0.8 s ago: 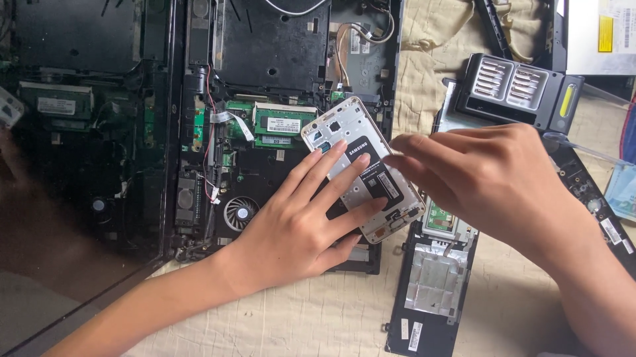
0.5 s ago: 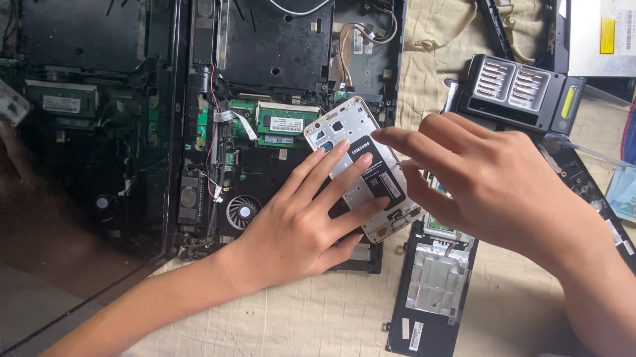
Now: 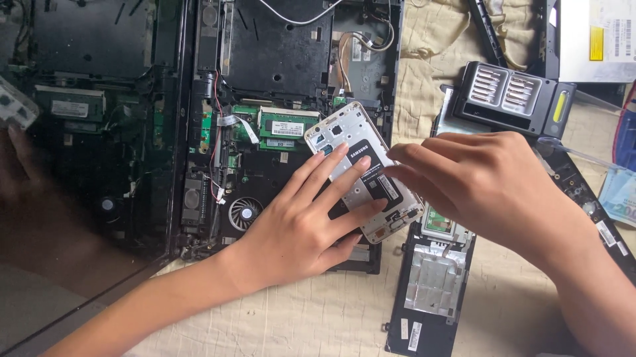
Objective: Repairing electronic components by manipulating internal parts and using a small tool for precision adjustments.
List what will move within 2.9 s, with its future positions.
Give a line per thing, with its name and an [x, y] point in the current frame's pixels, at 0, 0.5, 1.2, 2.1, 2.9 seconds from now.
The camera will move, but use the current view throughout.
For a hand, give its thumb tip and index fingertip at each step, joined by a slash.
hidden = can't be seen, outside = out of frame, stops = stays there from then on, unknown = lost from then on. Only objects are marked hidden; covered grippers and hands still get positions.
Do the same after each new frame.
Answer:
small silver precision screwdriver: [391, 157] [377, 158] [384, 153] [489, 127] hidden
right hand: [393, 173]/[395, 158] [406, 169]/[388, 158] [400, 172]/[390, 161] [447, 133]/[455, 136] [401, 169]/[409, 166]

